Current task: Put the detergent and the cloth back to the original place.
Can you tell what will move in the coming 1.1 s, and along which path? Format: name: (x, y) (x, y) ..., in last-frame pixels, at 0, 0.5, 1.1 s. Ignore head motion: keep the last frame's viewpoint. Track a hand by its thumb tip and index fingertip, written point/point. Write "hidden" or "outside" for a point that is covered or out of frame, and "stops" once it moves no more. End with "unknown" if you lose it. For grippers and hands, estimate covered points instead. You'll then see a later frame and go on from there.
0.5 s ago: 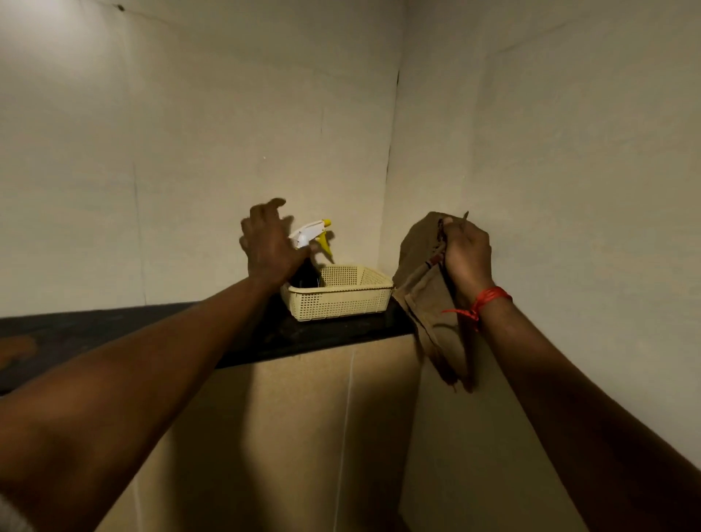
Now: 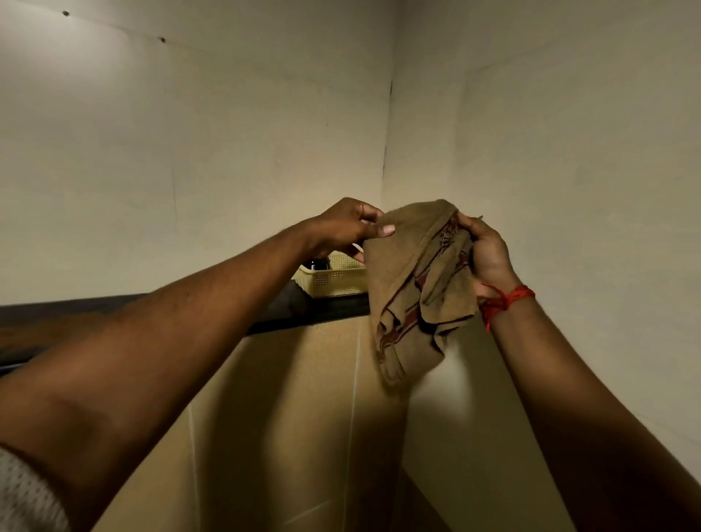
brown cloth: (419, 285) (405, 257) (357, 299)
left hand: (392, 226)/(393, 230) (408, 218)/(430, 213) (336, 211)/(356, 199)
right hand: (459, 214)/(438, 222) (396, 286)/(415, 239) (359, 256)/(369, 259)

